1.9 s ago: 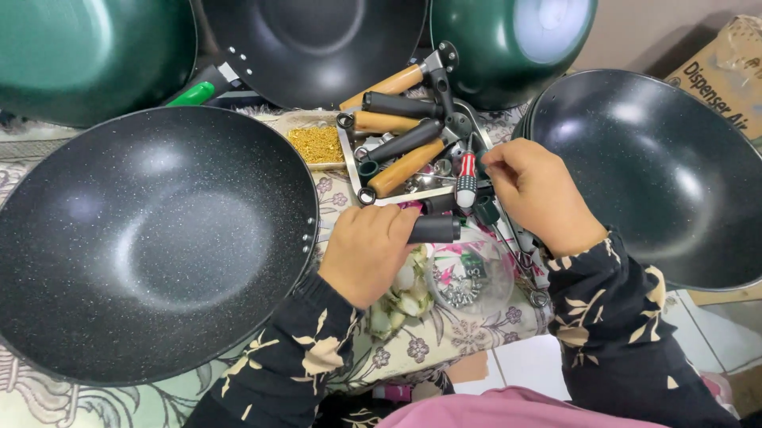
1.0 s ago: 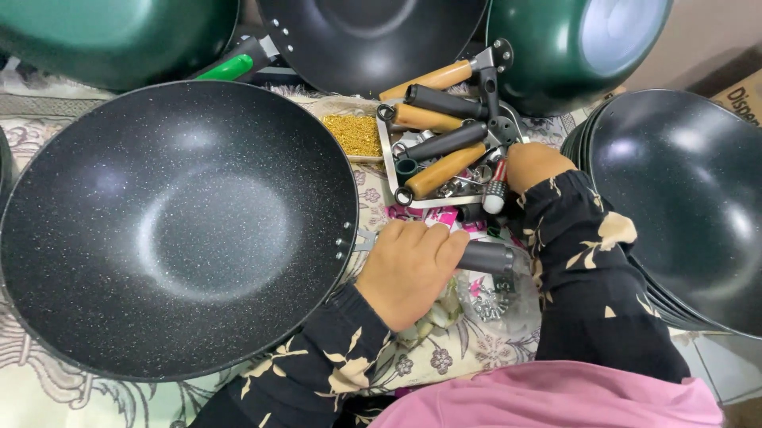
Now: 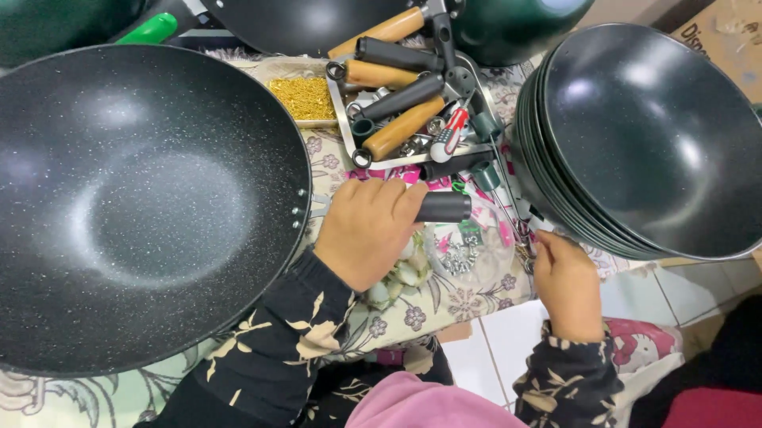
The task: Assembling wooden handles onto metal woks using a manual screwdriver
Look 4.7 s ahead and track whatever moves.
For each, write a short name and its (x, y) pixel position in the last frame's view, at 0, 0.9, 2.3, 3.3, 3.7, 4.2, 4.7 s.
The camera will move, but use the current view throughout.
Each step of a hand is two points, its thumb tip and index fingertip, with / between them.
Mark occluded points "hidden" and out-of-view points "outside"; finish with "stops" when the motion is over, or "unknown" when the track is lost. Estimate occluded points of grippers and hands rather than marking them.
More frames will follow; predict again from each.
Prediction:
long metal eye bolt: (510, 196) (508, 192) (513, 181) (548, 229) (534, 243) (513, 241) (483, 232)
dark green end cap: (483, 125) (483, 125) (489, 128) (537, 263) (521, 282) (524, 275) (518, 267)
left hand: (427, 207)/(423, 180) (436, 218)/(438, 181) (489, 115)/(486, 114) (584, 213)/(600, 197) (565, 227)/(586, 210) (510, 212)/(523, 191) (450, 180)/(455, 164)
right hand: (539, 248)/(537, 234) (516, 225)/(522, 217) (528, 216)/(528, 213) (550, 295)/(558, 283) (531, 320)/(546, 271) (519, 310)/(553, 273) (537, 302)/(545, 288)

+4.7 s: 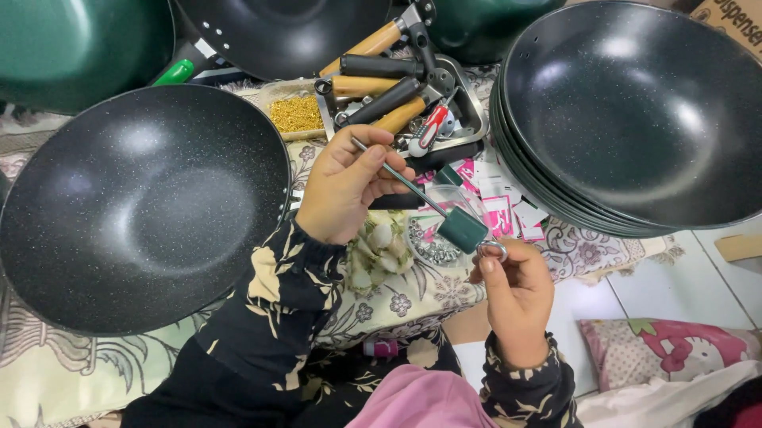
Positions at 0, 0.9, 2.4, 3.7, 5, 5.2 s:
black handle grip: (387, 201) (322, 197) (346, 195) (357, 189) (364, 188) (365, 189)
long metal eye bolt: (426, 200) (498, 222) (475, 192) (482, 177) (470, 173) (467, 173)
dark green end cap: (462, 229) (530, 242) (438, 192) (444, 180) (436, 180) (437, 180)
left hand: (379, 151)/(385, 137) (394, 219)/(395, 182) (387, 192)/(386, 175) (390, 176)/(395, 171) (424, 195)/(400, 171) (424, 194)/(399, 171)
right hand: (485, 263)/(492, 249) (591, 247)/(581, 249) (517, 176)/(509, 181) (460, 189)/(480, 156) (484, 167)/(484, 169) (481, 161)/(486, 169)

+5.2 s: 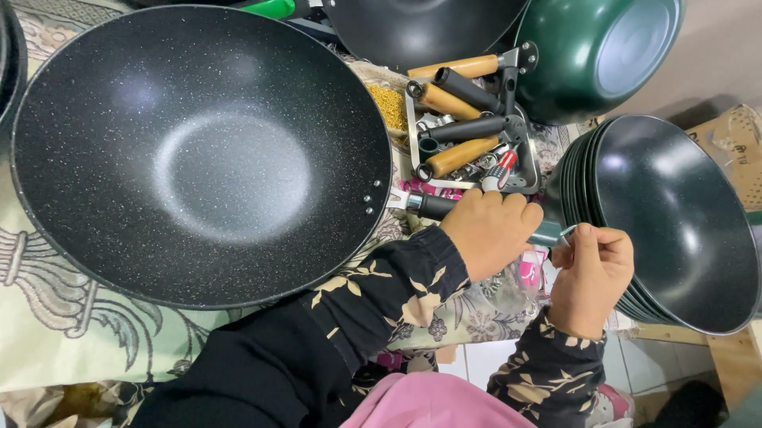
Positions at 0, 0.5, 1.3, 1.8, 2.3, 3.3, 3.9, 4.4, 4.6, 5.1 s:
black speckled wok: (201, 156) (201, 156) (201, 156) (201, 156) (201, 156) (201, 156) (208, 155) (212, 155) (216, 153) (220, 149)
black handle grip: (464, 216) (464, 216) (466, 216) (466, 214) (467, 215) (465, 215) (471, 220) (475, 231) (473, 232) (479, 232)
long metal eye bolt: (569, 234) (575, 236) (571, 238) (570, 238) (573, 233) (571, 236) (571, 245) (567, 249) (565, 251) (562, 255)
dark green end cap: (545, 233) (544, 232) (546, 233) (546, 232) (548, 232) (548, 232) (550, 241) (555, 254) (551, 254) (540, 249)
left hand: (524, 240)/(520, 215) (525, 241)/(520, 215) (526, 243)/(521, 215) (527, 242)/(521, 214) (528, 240)/(521, 214) (528, 240)/(522, 214) (533, 243)/(525, 222) (537, 259)/(530, 235) (533, 262)/(528, 236) (479, 237)/(493, 207)
right hand: (588, 229)/(592, 238) (579, 261)/(601, 240) (583, 239)/(582, 222) (574, 254)/(577, 235) (576, 233)/(571, 222) (569, 242)/(570, 227) (577, 244)/(570, 237) (580, 255)/(577, 244) (577, 254)/(573, 244) (571, 253)/(566, 246)

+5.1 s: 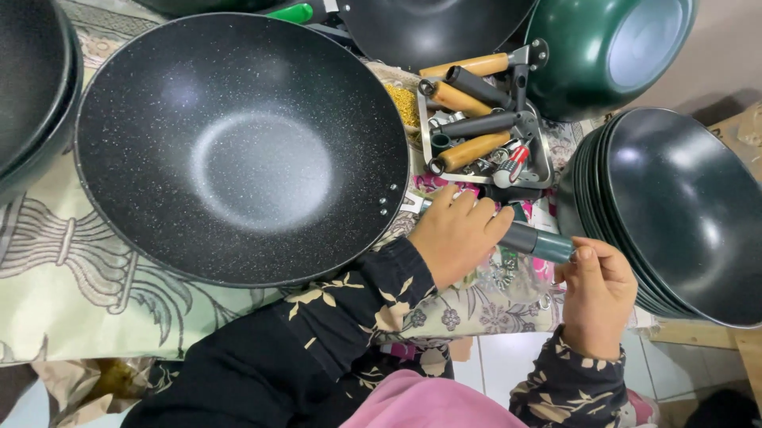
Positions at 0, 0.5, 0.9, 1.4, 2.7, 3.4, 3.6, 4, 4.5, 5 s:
black handle grip: (491, 229) (490, 227) (491, 213) (482, 207) (485, 207) stops
long metal eye bolt: (575, 253) (581, 242) (585, 232) (583, 228) (584, 226) (585, 224) stops
dark green end cap: (552, 247) (554, 244) (554, 227) (553, 222) (560, 221) (561, 222) stops
left hand: (491, 235)/(503, 204) (488, 231)/(492, 207) (486, 228)/(491, 193) (512, 232)/(525, 199) (544, 234)/(533, 204) (547, 233)/(534, 205) (547, 233)/(537, 204) (547, 232)/(537, 203) (546, 231)/(536, 203) (547, 225)/(536, 200)
right hand: (584, 251)/(579, 244) (587, 243)/(579, 238) (580, 234)/(580, 213) (558, 232)/(584, 201) (601, 220)/(583, 230) (609, 207)/(582, 236) (598, 209)/(587, 212) (598, 210)/(591, 203) (597, 212)/(590, 211) (598, 209)/(596, 210)

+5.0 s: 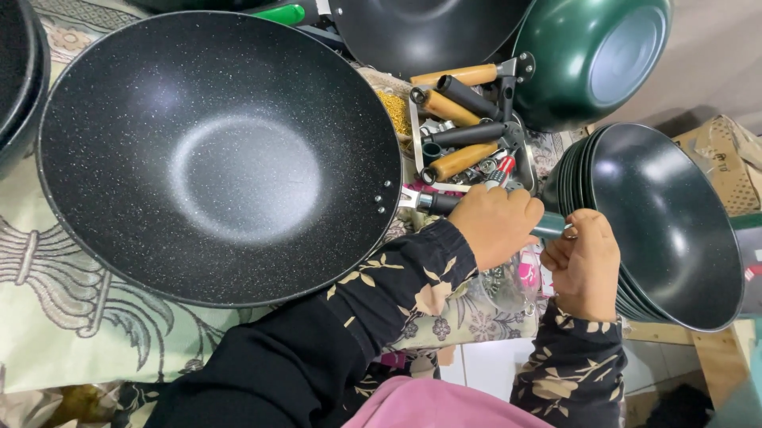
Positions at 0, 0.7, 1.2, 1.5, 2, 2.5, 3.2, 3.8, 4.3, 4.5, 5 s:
right hand: (578, 218)/(578, 220) (559, 247)/(570, 224) (592, 247)/(598, 220) (595, 226)/(581, 221) (573, 256)/(587, 216) (582, 234)/(576, 221) (574, 251)/(577, 233) (580, 223)/(571, 214) (568, 250)/(576, 223) (571, 242)/(566, 220) (568, 227)/(555, 213)

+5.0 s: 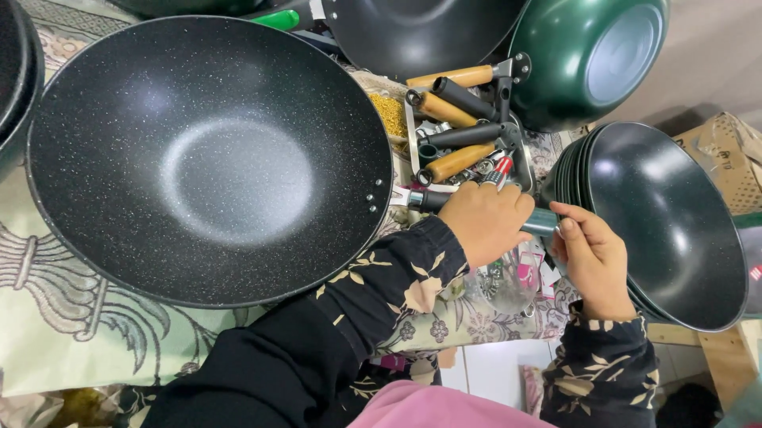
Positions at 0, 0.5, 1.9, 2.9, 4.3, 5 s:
black handle grip: (467, 210) (467, 210) (465, 214) (466, 228) stops
long metal eye bolt: (561, 226) (566, 229) (557, 227) (556, 246) (561, 248) (551, 249)
dark green end cap: (541, 221) (540, 222) (527, 223) (525, 241) (533, 242) (534, 243)
left hand: (526, 231)/(514, 208) (526, 232)/(513, 207) (396, 231)/(402, 186) (404, 242)/(415, 200) (517, 256)/(521, 220) (519, 257)/(523, 220)
right hand: (566, 224)/(553, 210) (560, 240)/(562, 211) (538, 235)/(540, 213) (533, 249)/(531, 235) (559, 269)/(579, 237) (559, 245)/(557, 233)

